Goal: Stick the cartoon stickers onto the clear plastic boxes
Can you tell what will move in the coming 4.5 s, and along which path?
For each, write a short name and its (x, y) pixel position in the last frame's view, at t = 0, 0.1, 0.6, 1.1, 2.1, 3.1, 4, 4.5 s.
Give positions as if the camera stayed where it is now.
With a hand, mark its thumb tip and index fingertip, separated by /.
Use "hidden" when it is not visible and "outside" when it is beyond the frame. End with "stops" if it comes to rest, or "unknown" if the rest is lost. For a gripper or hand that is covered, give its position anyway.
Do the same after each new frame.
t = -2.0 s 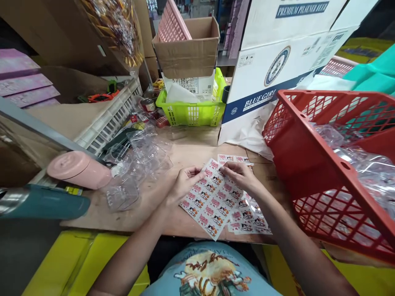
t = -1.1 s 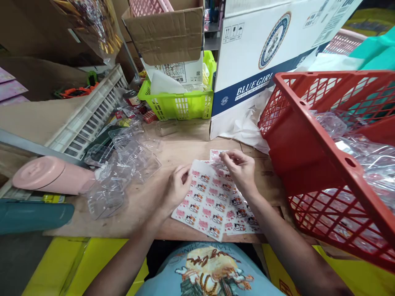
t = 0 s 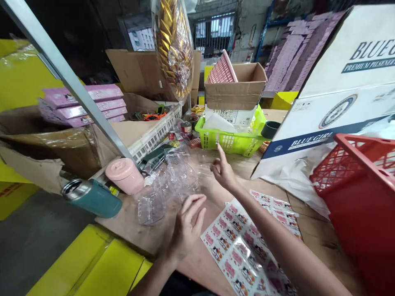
cartoon sticker sheet: (233, 243) (233, 243) (233, 243) (233, 243) (233, 243) (240, 239) (270, 253) (262, 244)
clear plastic box: (201, 178) (203, 191) (241, 213) (257, 223) (258, 222) hidden hidden hidden
small cartoon sticker: (218, 140) (221, 146) (272, 215) (272, 233) (263, 224) hidden hidden hidden
small cartoon sticker: hidden hidden hidden hidden hidden hidden (248, 208) (286, 210)
left hand: (206, 209)/(210, 195) (211, 201)/(212, 184) (245, 215)/(247, 205) (265, 234)/(262, 225) (261, 228)/(263, 224) (249, 209)/(240, 203) (250, 215)/(249, 212) (243, 208)/(242, 204)
right hand: (212, 166)/(217, 145) (222, 177)/(222, 151) (301, 266)/(280, 221) (306, 276)/(281, 242) (285, 254)/(265, 227) unknown

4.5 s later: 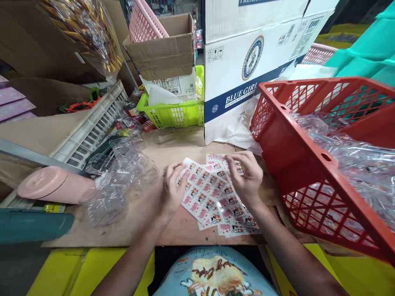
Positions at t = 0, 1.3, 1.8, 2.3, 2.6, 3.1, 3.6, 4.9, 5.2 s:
cartoon sticker sheet: (209, 193) (184, 188) (184, 188) (184, 188) (184, 188) (184, 188) (184, 188) (189, 186) (183, 181)
clear plastic box: (143, 169) hidden (180, 175) (205, 180) (204, 180) (202, 178) (198, 178) hidden (372, 136)
small cartoon sticker: (222, 160) hidden (196, 130) (211, 180) (209, 180) (205, 177) (202, 178) hidden hidden
left hand: (192, 172)/(193, 168) (175, 193)/(175, 179) (175, 167)/(184, 167) (210, 187)/(210, 178) (211, 186)/(211, 177) (209, 184)/(209, 175) (199, 177)/(204, 177) (183, 167)/(183, 163) (183, 166)/(183, 161)

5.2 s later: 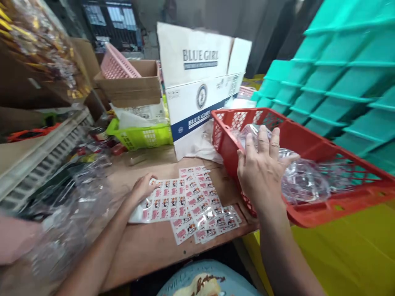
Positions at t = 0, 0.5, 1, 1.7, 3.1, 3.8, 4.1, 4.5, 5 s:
cartoon sticker sheet: (159, 201) (171, 204) (176, 203) (177, 211) (176, 206) (177, 206) (176, 206) (177, 208) (179, 209)
clear plastic box: (258, 143) (273, 156) hidden hidden hidden hidden hidden hidden hidden
left hand: (157, 185)/(157, 180) (168, 184)/(169, 177) (180, 195)/(181, 182) (169, 195)/(172, 192) (167, 199)/(169, 197) (169, 202)/(170, 197) (168, 202)/(169, 198) (166, 202)/(169, 199) (166, 205)/(170, 202)
right hand: (239, 153)/(245, 135) (276, 171)/(256, 157) (192, 211)/(190, 185) (183, 186)/(187, 191) (170, 195)/(168, 197) (171, 199)/(169, 198) (170, 199)/(167, 198) (170, 201)/(167, 198) (174, 193)/(173, 197)

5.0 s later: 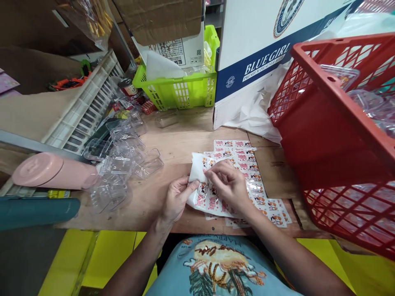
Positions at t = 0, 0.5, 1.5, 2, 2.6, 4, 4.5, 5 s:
cartoon sticker sheet: (211, 187) (214, 190) (214, 190) (214, 190) (214, 190) (218, 188) (220, 198) (226, 174)
clear plastic box: (148, 163) (148, 163) (153, 164) (186, 172) (200, 174) hidden outside hidden
small cartoon sticker: (207, 171) (211, 158) (209, 131) (209, 152) (208, 172) hidden outside hidden
left hand: (199, 183)/(202, 179) (193, 163)/(217, 163) (163, 169)/(163, 167) (187, 174)/(189, 163) (208, 182)/(206, 173) (219, 180)/(217, 162) (209, 168)/(206, 162) (205, 166)/(205, 163)
right hand: (210, 172)/(208, 176) (216, 174)/(210, 169) (198, 182)/(214, 140) (230, 197)/(219, 158) (239, 201)/(215, 177) unknown

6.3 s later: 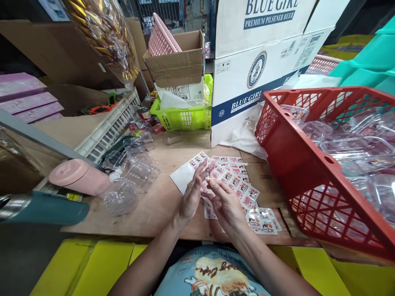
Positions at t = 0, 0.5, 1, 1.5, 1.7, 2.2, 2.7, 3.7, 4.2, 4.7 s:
clear plastic box: hidden hidden hidden (141, 163) (140, 162) (143, 166) (173, 179) (204, 182) stops
small cartoon sticker: (206, 178) (209, 175) (171, 132) (145, 142) (133, 145) (133, 149) (172, 129) (207, 182) stops
right hand: (211, 183)/(210, 183) (217, 180)/(217, 176) (165, 169)/(175, 141) (156, 173)/(148, 141) (158, 174)/(136, 147) (160, 178)/(136, 149) (181, 173)/(181, 137) (237, 195)/(216, 185) (232, 192)/(214, 182) (225, 190)/(214, 184)

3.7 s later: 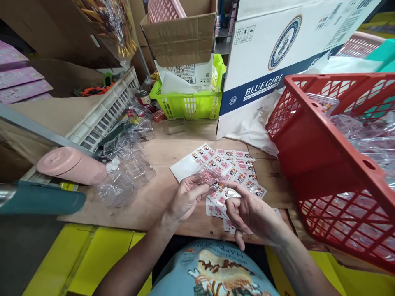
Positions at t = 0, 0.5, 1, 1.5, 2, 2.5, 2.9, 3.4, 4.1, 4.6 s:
cartoon sticker sheet: (213, 173) (213, 173) (213, 173) (213, 173) (213, 173) (218, 175) (214, 184) (224, 188) (225, 190) (221, 186)
clear plastic box: (209, 180) (208, 181) (210, 179) (203, 178) (225, 186) hidden hidden hidden hidden hidden
small cartoon sticker: hidden hidden hidden hidden hidden hidden hidden (206, 166) (207, 169) (224, 157)
left hand: (213, 187)/(214, 177) (210, 186)/(211, 176) (207, 176)/(211, 176) (203, 177)/(208, 177) (220, 198)/(224, 194) (196, 160)/(191, 154) (196, 167)/(196, 166) (204, 171)/(206, 168) (206, 176)/(208, 173) (197, 175)/(202, 162)
right hand: (248, 199)/(222, 184) (241, 194)/(219, 180) (234, 191)/(219, 182) (222, 193)/(239, 166) (233, 192)/(234, 169) unknown

